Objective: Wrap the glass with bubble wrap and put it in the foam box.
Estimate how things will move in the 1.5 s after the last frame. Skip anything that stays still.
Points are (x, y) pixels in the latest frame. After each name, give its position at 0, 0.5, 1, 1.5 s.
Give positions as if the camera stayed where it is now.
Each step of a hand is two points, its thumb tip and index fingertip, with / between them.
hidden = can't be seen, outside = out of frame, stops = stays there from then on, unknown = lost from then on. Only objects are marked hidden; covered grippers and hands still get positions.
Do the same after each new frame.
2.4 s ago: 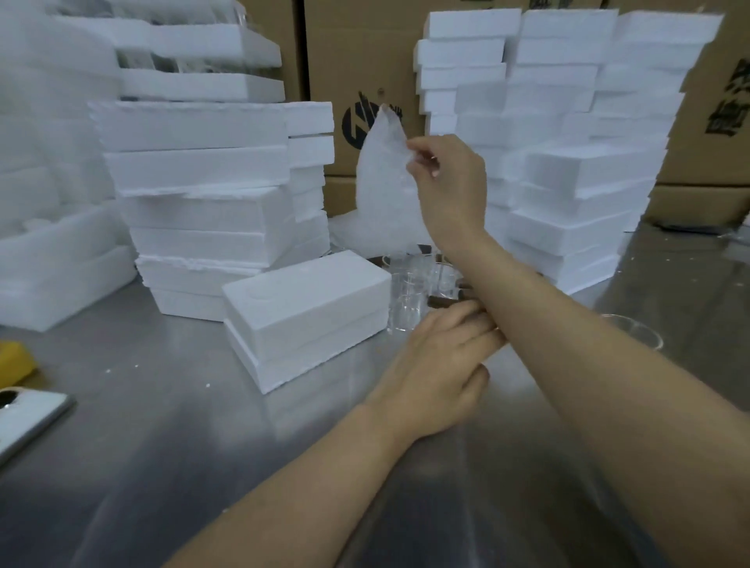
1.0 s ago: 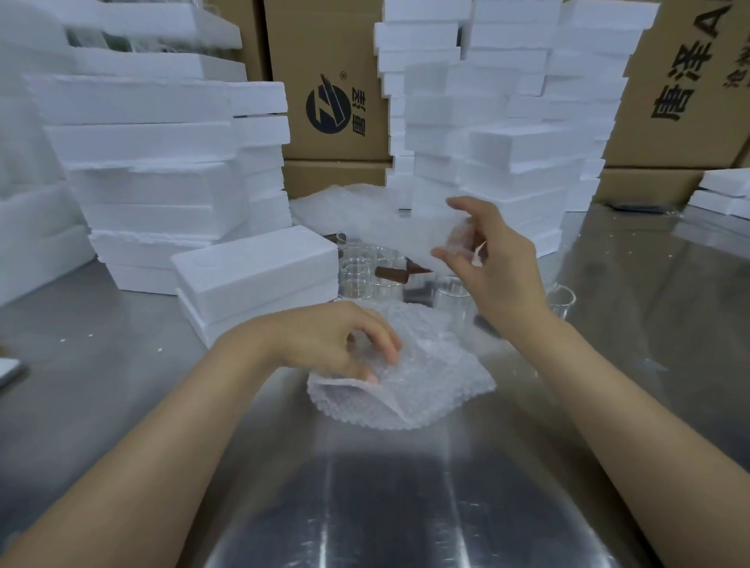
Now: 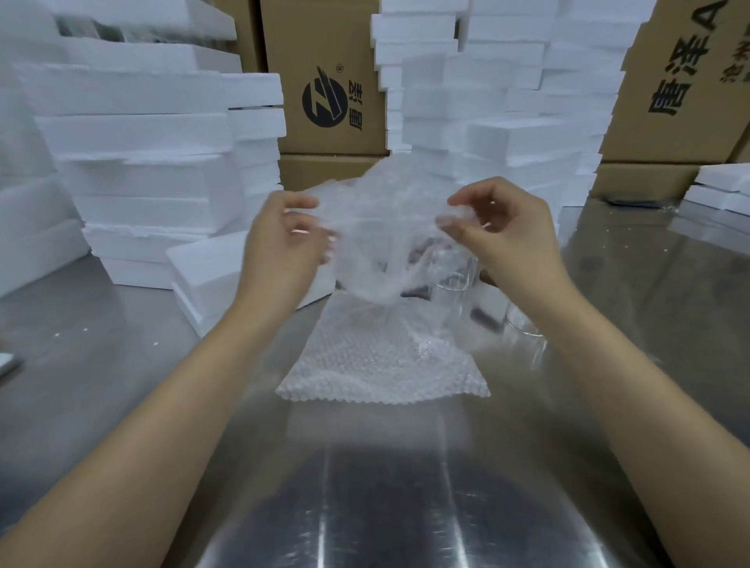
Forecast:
bubble wrap sheet: (384, 232) (295, 188) (293, 246) (349, 293)
glass cup with wooden handle: (524, 316) (516, 303) (467, 296) (460, 281)
left hand: (316, 230)/(319, 202) (331, 204)/(341, 181) (365, 220)/(381, 225) (377, 229)/(389, 240)
right hand: (434, 216)/(448, 200) (487, 296)/(506, 278) (436, 271)/(425, 290) (434, 234)/(422, 260)

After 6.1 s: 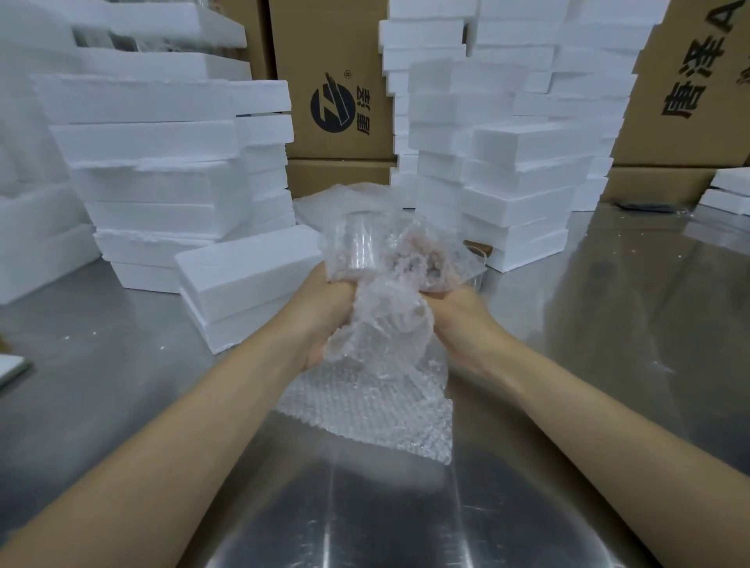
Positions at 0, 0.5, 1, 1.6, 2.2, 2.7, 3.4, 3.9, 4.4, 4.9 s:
bubble wrap sheet: (393, 275) (428, 281) (433, 275) (388, 270) (401, 258) (394, 267) (396, 269) (403, 266) (397, 272) (363, 238)
glass cup with wooden handle: (369, 248) (417, 268) (426, 272) (382, 270) (397, 269) (396, 281) (396, 285) (401, 287) (397, 293) (378, 255)
left hand: (379, 295)/(397, 287) (414, 301)/(424, 310) (463, 316)/(405, 260) (380, 271)/(366, 248) (373, 258)/(394, 245) (399, 263)/(372, 280) (399, 262)/(380, 276) (397, 273)/(408, 264) (398, 272)/(389, 285) (349, 235)/(336, 239)

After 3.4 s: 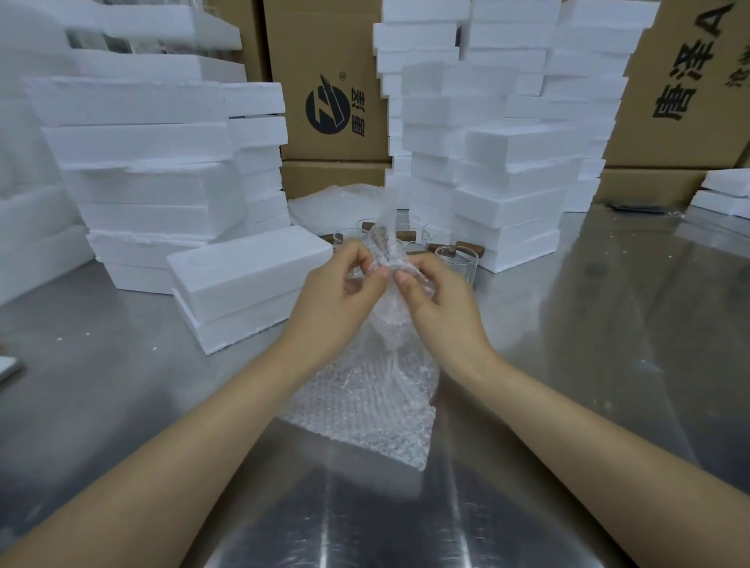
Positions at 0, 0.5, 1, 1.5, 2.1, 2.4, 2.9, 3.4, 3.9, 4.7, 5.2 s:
bubble wrap sheet: (387, 269) (393, 266) (388, 272) (354, 239) (394, 264) (377, 270) (366, 269) (394, 249) (370, 268) (399, 274) (399, 321)
glass cup with wooden handle: (387, 285) (391, 287) (388, 293) (369, 256) (394, 267) (379, 273) (369, 275) (401, 245) (373, 268) (399, 276) (399, 321)
white foam box base: (525, 143) (525, 143) (525, 143) (525, 143) (525, 143) (525, 143) (525, 143) (525, 143) (525, 143) (525, 143) (560, 108)
left hand: (390, 262)/(371, 276) (387, 273)/(399, 264) (389, 272)/(380, 285) (340, 235)/(327, 240) (385, 271)/(380, 225) (377, 283)/(386, 295) (355, 258)/(362, 256) (378, 231)/(384, 244) (362, 293)/(354, 305) (397, 326)/(377, 306) (404, 347)/(397, 333)
right hand: (396, 269)/(387, 268) (395, 273)/(396, 253) (399, 283)/(397, 280) (373, 269)/(388, 233) (394, 273)/(412, 208) (399, 272)/(369, 246) (370, 291)/(370, 231) (424, 232)/(406, 228) (374, 276)/(386, 248) (495, 169)/(497, 131) (514, 112)/(527, 86)

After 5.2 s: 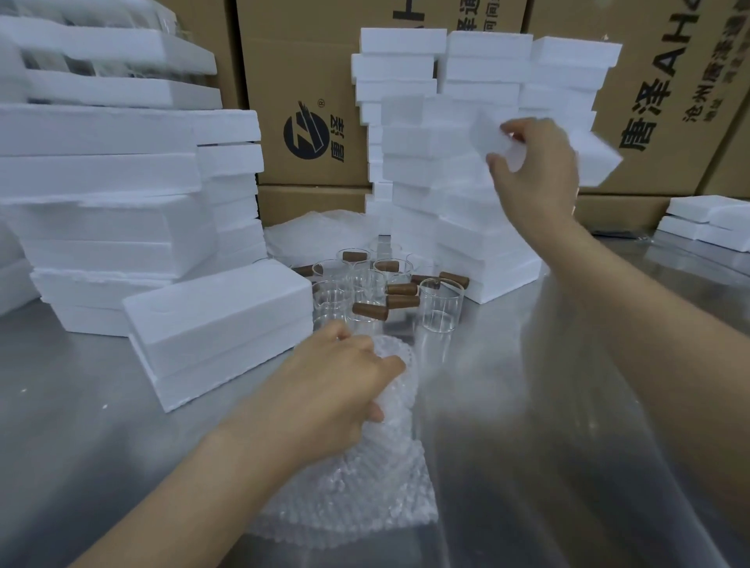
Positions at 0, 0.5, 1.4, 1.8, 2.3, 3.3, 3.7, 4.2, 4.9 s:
bubble wrap sheet: (384, 369) (332, 275) (501, 334) (487, 346) (473, 344) stops
glass cup with wooden handle: (384, 369) (334, 269) (492, 322) (477, 335) (465, 328) (465, 328) (465, 328) hidden hidden
white foam box base: (548, 150) (477, 369) (475, 383) (467, 379) (449, 362) (446, 358) (445, 374) stops
white foam box lid: (483, 207) (483, 207) (483, 207) (483, 207) (493, 206) (513, 150) (464, 283) (448, 308) (450, 319)
left hand: (390, 398)/(382, 384) (318, 303)/(318, 290) (431, 380)/(422, 361) (420, 372)/(412, 360) (398, 357)/(395, 350) (398, 357)/(393, 350) (396, 329)/(335, 249) (378, 330)/(375, 293) (398, 338)/(380, 294)
right hand: (497, 148)/(509, 122) (403, 404)/(399, 365) (494, 320)/(492, 289) (482, 343)/(499, 351) (465, 219)/(480, 182) (512, 176)/(515, 126) (512, 278)/(520, 244) (516, 273)/(467, 272) (515, 298)/(476, 266)

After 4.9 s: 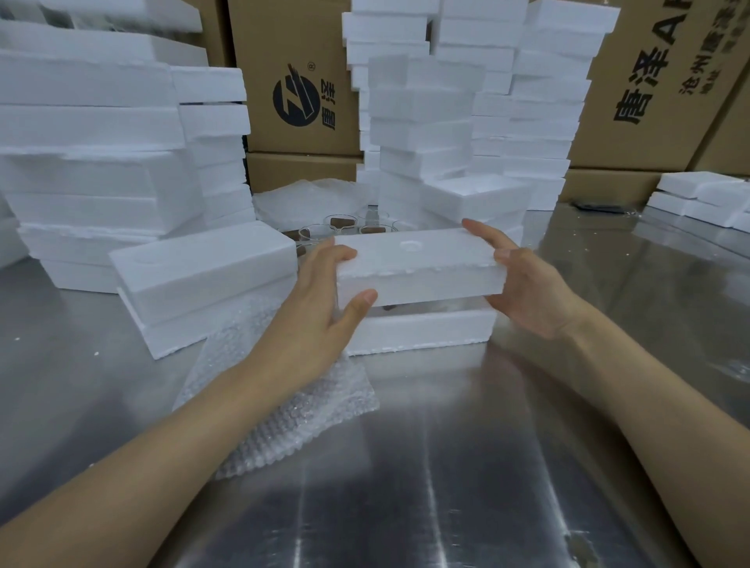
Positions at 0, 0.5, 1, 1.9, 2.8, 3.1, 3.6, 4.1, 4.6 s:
bubble wrap sheet: (279, 404) (279, 404) (279, 404) (279, 404) (279, 404) (279, 404) (279, 404) (337, 348) (364, 346)
white foam box base: (418, 328) (418, 328) (418, 330) (417, 331) (206, 230) (199, 241) stops
white foam box lid: (420, 267) (417, 278) (418, 282) (419, 285) (198, 178) (190, 194) stops
left hand: (374, 290)/(359, 250) (373, 302)/(360, 263) (384, 324)/(351, 272) (381, 332)/(369, 245) (170, 238)/(132, 128) (155, 246)/(118, 146) (192, 146)/(220, 179) (331, 298)/(328, 301) (315, 409)/(338, 366)
right hand: (489, 256)/(455, 227) (477, 264)/(449, 243) (477, 275)/(454, 257) (461, 325)/(456, 257) (261, 228)/(259, 147) (249, 230)/(251, 166) (317, 214)/(312, 203) (372, 349)/(379, 344) (432, 288)/(425, 259)

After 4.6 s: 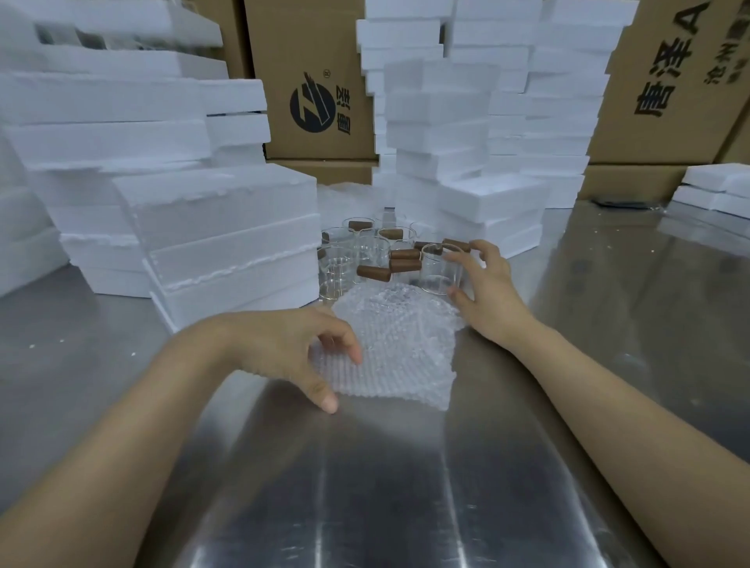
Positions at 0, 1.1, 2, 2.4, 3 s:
bubble wrap sheet: (387, 345) (390, 341) (368, 308) (358, 315) (373, 313)
glass cup with wooden handle: (441, 269) (474, 247) (467, 250) (440, 241) (410, 287)
left hand: (341, 407)/(362, 366) (399, 417)/(404, 378) (441, 374)/(431, 351) (377, 336)/(381, 349) (363, 270)/(371, 279)
right hand: (451, 288)/(444, 259) (486, 219)/(490, 232) (462, 240)/(481, 224) (452, 227)/(441, 236) (409, 293)/(404, 273)

